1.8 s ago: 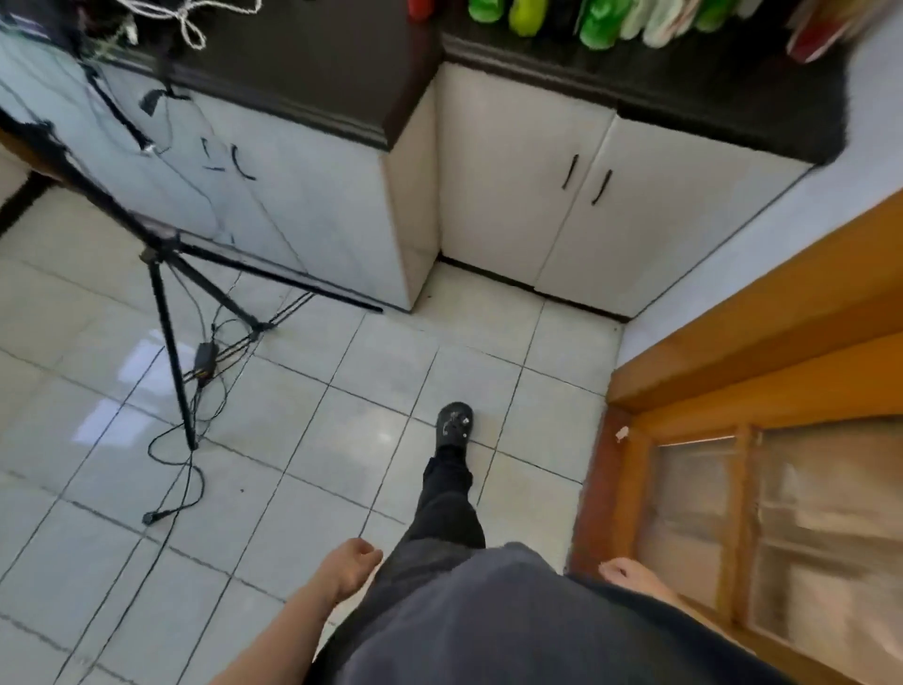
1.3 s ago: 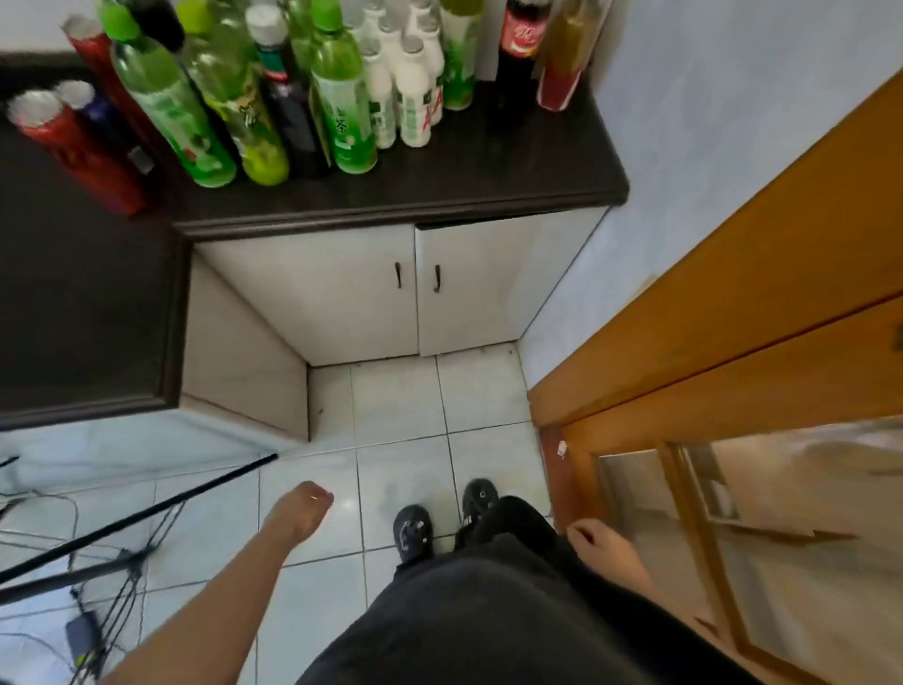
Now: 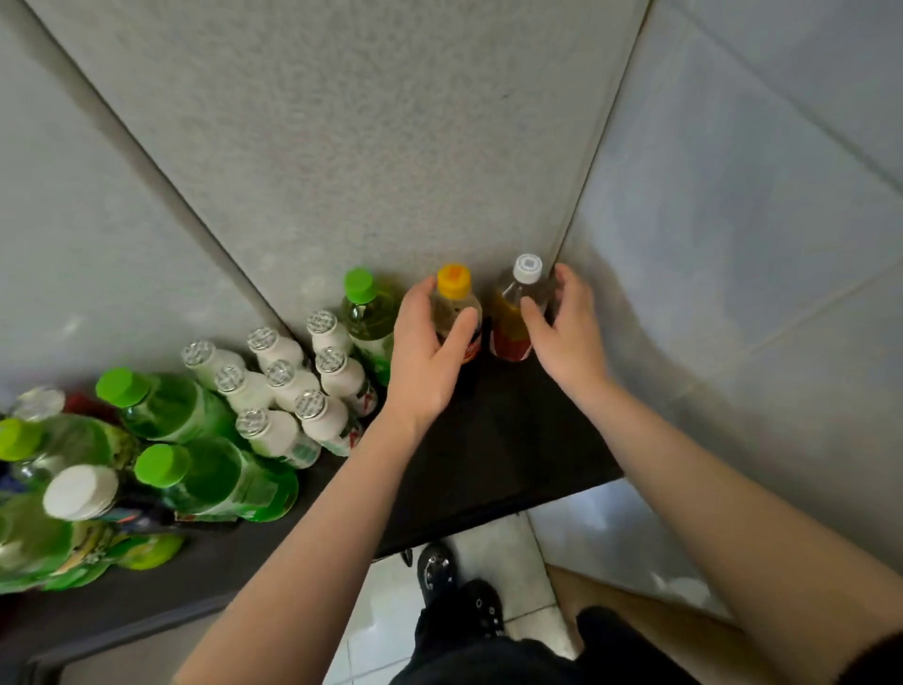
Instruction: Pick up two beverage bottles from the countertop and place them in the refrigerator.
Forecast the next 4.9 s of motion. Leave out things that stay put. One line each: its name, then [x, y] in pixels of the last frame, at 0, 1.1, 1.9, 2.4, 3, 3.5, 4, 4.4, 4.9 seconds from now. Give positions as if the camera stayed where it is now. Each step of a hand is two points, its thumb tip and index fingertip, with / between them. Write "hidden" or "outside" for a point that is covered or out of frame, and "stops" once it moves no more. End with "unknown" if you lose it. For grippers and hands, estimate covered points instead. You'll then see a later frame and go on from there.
yellow-capped Coca-Cola bottle: [456, 318] [349, 545] outside hidden hidden hidden hidden hidden hidden
white-capped amber tea bottle with gold and red label: [516, 311] [496, 442] outside outside hidden hidden hidden hidden hidden
left hand: [470, 310]/[454, 285] [294, 492]/[324, 472] outside unknown
right hand: [524, 298]/[557, 262] [499, 405]/[508, 380] outside unknown

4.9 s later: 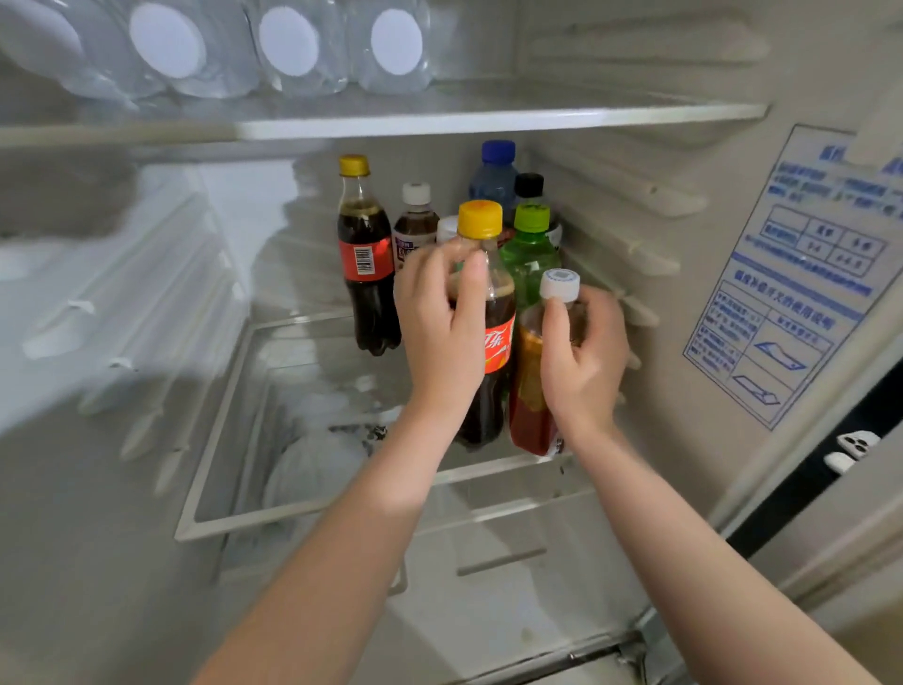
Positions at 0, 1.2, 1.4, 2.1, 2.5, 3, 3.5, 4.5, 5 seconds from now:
yellow-capped Coca-Cola bottle: [487, 332] [491, 436] stops
white-capped amber tea bottle with gold and red label: [536, 370] [516, 343] stops
left hand: [471, 258]/[479, 260] outside outside outside unknown
right hand: [560, 298]/[555, 294] outside outside unknown

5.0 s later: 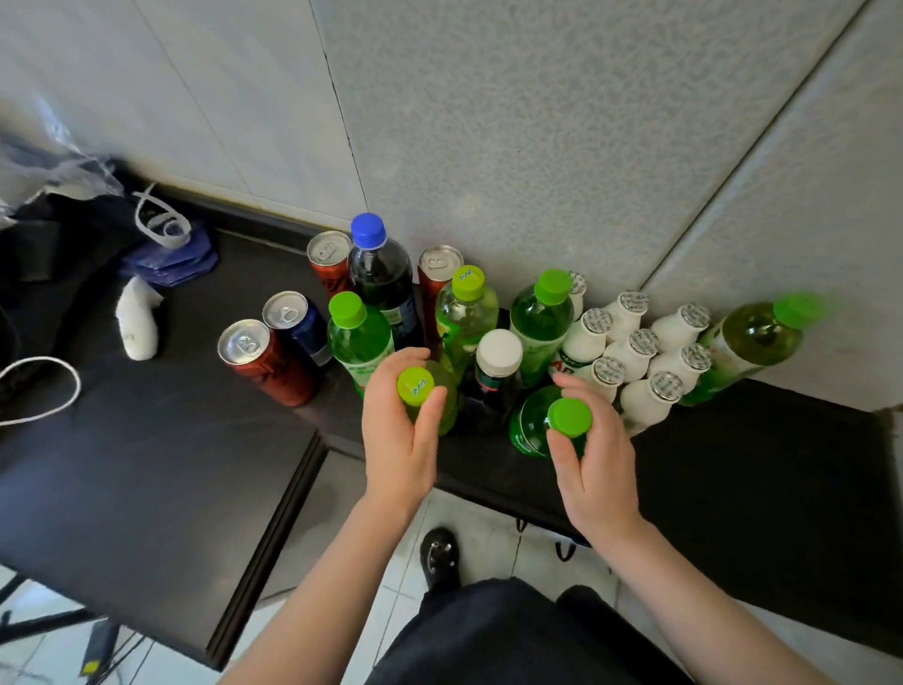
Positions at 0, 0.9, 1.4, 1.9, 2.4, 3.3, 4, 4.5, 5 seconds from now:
lime-green iced tea bottle with yellow-green label: [427, 395] outside hidden hidden hidden hidden hidden hidden hidden
green tea bottle with green and white label: [545, 421] outside outside hidden hidden hidden hidden hidden hidden
left hand: [435, 379]/[434, 359] outside unknown
right hand: [550, 414]/[556, 384] outside unknown

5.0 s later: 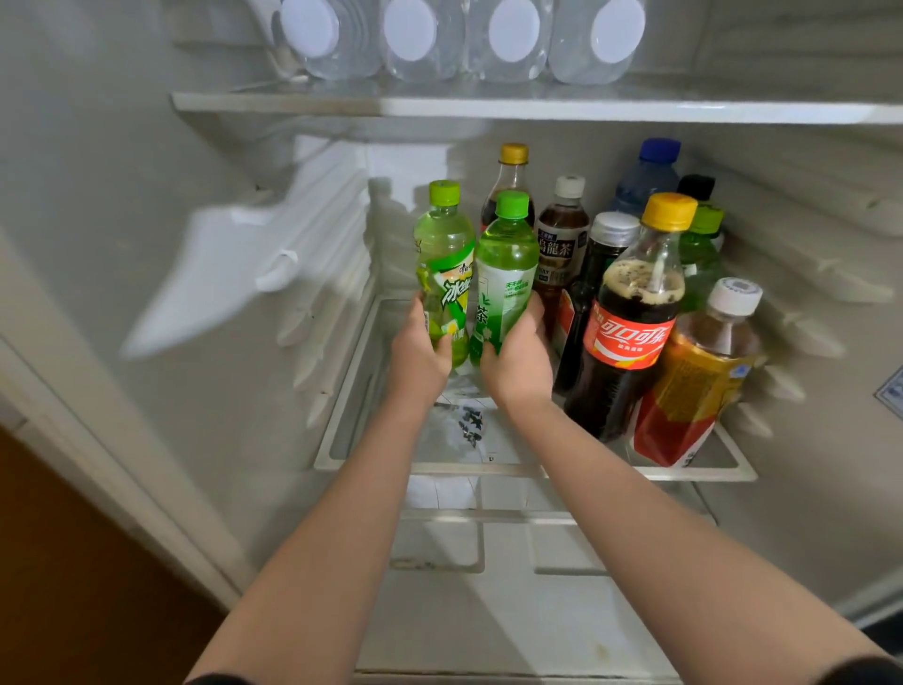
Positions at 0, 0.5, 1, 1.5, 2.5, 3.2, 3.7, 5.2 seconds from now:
lime-green iced tea bottle with yellow-green label: [446, 275] [457, 366] stops
green tea bottle with green and white label: [504, 278] [498, 301] stops
left hand: [447, 335]/[422, 293] [431, 439]/[429, 401] outside outside unknown
right hand: [488, 344]/[531, 290] [549, 487]/[535, 436] outside unknown

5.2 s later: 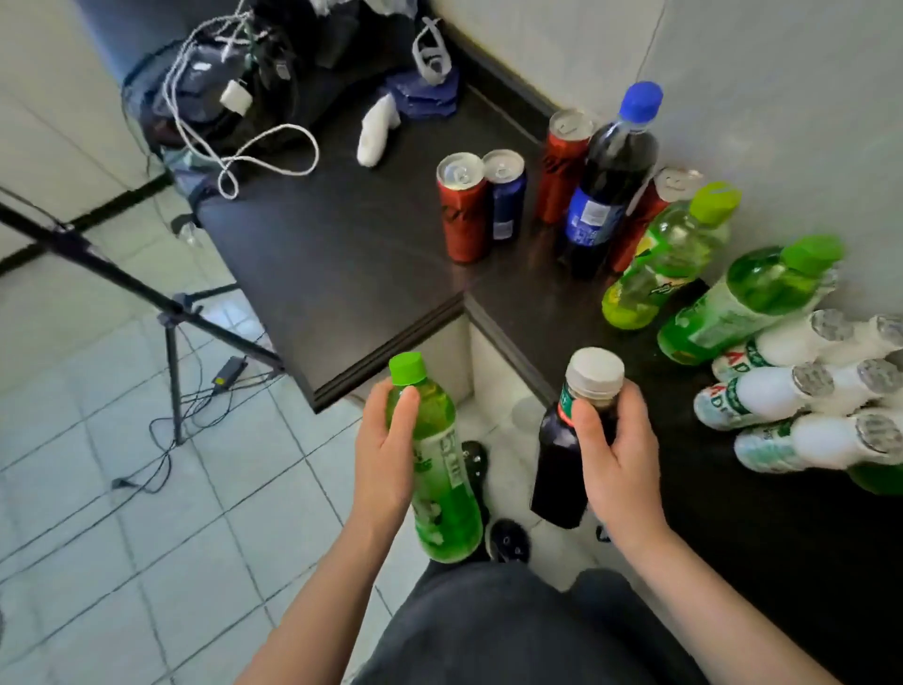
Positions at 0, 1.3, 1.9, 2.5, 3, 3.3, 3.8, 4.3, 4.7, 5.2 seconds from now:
bright green tea bottle with picture label: [435, 463] outside outside hidden hidden hidden hidden hidden hidden hidden
dark square bottle with white cap: [571, 445] outside outside hidden hidden hidden hidden hidden hidden hidden
left hand: [410, 390]/[424, 386] outside unknown
right hand: [575, 406]/[577, 388] outside outside unknown

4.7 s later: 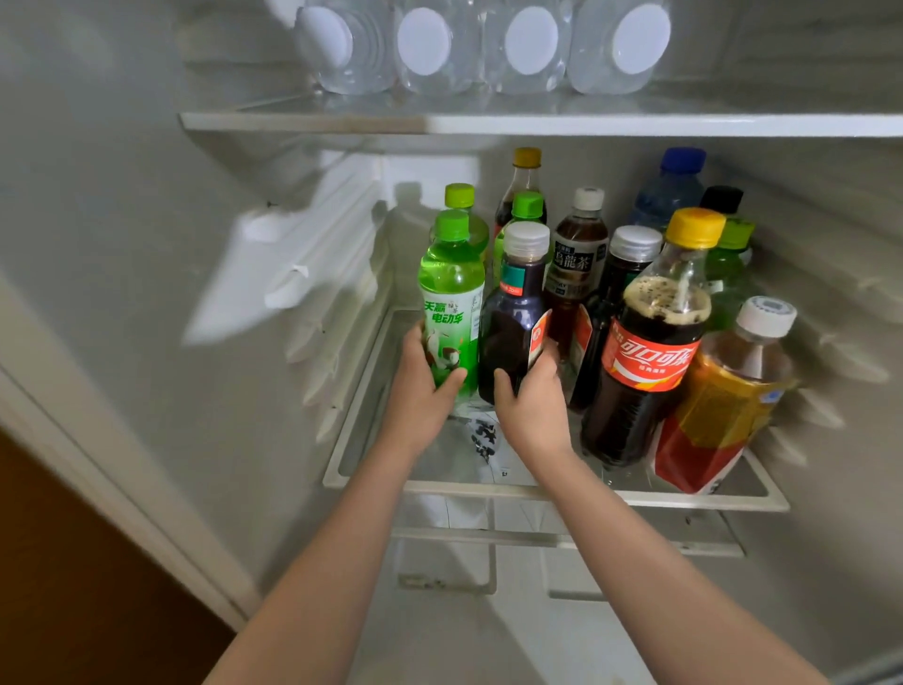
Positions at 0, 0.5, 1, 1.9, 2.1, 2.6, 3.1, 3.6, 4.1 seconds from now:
bright green tea bottle with picture label: [451, 306] [455, 293] [463, 322] hidden hidden hidden hidden hidden hidden
dark square bottle with white cap: [514, 316] [516, 307] [521, 334] hidden hidden hidden hidden hidden hidden
left hand: [462, 371]/[430, 321] [462, 360]/[430, 314] [497, 555]/[507, 526] outside unknown
right hand: [500, 371]/[541, 334] [499, 360]/[552, 326] [607, 561]/[601, 525] unknown

